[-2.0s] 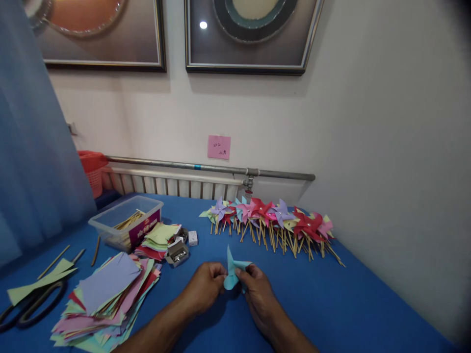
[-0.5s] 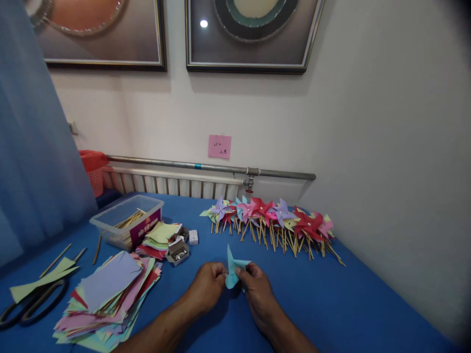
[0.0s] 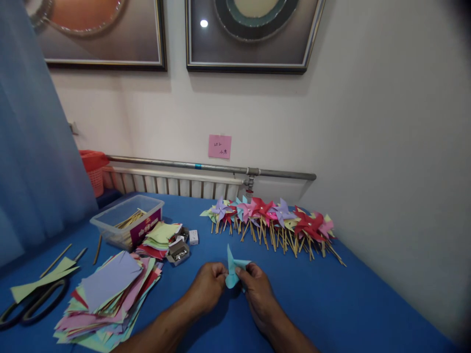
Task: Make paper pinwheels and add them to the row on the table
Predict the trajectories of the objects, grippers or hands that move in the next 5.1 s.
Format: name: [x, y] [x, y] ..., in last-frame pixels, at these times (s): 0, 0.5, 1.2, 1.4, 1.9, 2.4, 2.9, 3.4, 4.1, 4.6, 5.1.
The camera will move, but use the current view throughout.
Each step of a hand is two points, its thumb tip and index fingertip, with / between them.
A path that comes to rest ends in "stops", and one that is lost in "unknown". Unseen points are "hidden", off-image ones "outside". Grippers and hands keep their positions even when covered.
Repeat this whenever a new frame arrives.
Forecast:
left hand: [234, 272]/[227, 282] [236, 274]/[228, 284] [236, 273]/[228, 283] [235, 273]/[227, 283] [231, 276]/[229, 283] [232, 274]/[230, 282] [228, 276]/[232, 284] stops

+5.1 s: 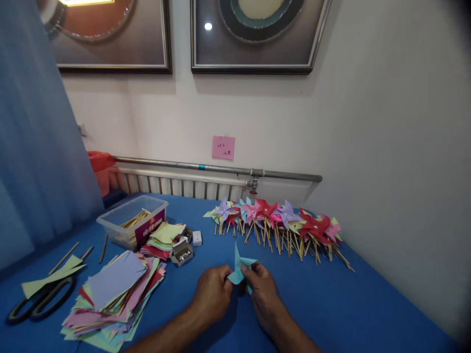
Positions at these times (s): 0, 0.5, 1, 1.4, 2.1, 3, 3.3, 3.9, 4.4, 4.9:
light blue paper pinwheel on a stick: [241, 267] [241, 263] [229, 248] [232, 251] [233, 247] [233, 246] [232, 249] [225, 252] [235, 247] [228, 251]
left hand: [229, 280]/[236, 287] [239, 272]/[232, 280] [232, 265]/[228, 267] [236, 264]/[232, 270] [230, 260]/[226, 270] [229, 266]/[227, 272] [215, 245]/[215, 252] [209, 243]/[206, 247] [232, 269]/[228, 272] [208, 236]/[207, 243]
right hand: [239, 263]/[241, 265] [244, 259]/[243, 264] [225, 272]/[229, 283] [224, 276]/[228, 286] [228, 274]/[230, 284] [226, 275]/[231, 284] [226, 277]/[231, 286] [224, 284]/[229, 293] [226, 275]/[231, 285] [226, 282]/[230, 292]

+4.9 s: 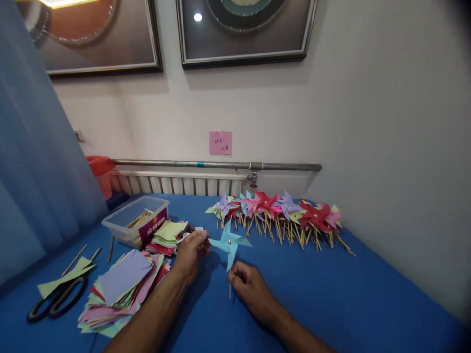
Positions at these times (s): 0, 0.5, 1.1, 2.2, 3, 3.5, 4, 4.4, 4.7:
light blue paper pinwheel on a stick: [230, 243] [233, 241] [236, 239] [228, 234] [228, 234] [232, 235] [227, 240] [233, 238] [233, 239]
left hand: [209, 231]/[209, 237] [213, 243]/[212, 248] [221, 248]/[219, 254] [216, 241]/[214, 244] [228, 251]/[223, 258] [217, 236]/[215, 247] [211, 235]/[208, 241] [223, 252]/[222, 257] [234, 258]/[229, 264]

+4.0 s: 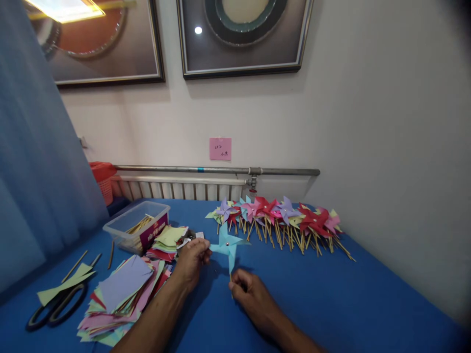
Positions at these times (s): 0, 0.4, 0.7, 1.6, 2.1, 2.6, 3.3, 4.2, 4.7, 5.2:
left hand: [211, 241]/[209, 247] [224, 258]/[222, 263] [234, 264]/[229, 270] [211, 243]/[210, 248] [214, 246]/[212, 251] [232, 261]/[228, 268] [208, 238]/[207, 245] [213, 250]/[214, 253] [223, 256]/[223, 264] [233, 263]/[229, 269]

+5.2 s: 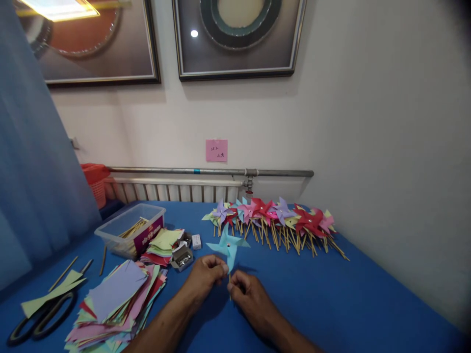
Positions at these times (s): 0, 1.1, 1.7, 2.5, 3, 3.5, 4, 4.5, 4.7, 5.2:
left hand: [229, 266]/[226, 271] [216, 257]/[216, 263] [225, 257]/[221, 268] [220, 260]/[219, 265] [234, 269]/[226, 271] [230, 262]/[224, 267] [200, 235]/[202, 242] [212, 251]/[211, 255] [222, 258]/[219, 264] [227, 259]/[222, 268]

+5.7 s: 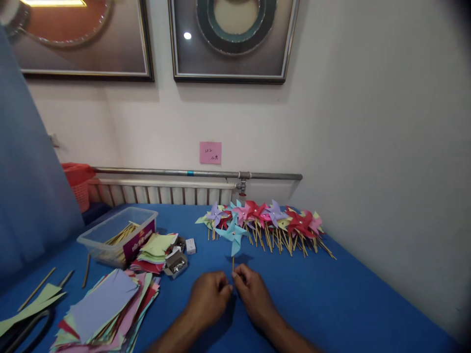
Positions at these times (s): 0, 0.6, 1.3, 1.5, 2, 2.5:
light blue paper pinwheel on a stick: [233, 235] [234, 206] [230, 208] [227, 209] [227, 209] [232, 210]
left hand: [230, 284]/[227, 294] [230, 295]/[232, 296] stops
right hand: [233, 271]/[235, 282] [235, 228]/[232, 234] stops

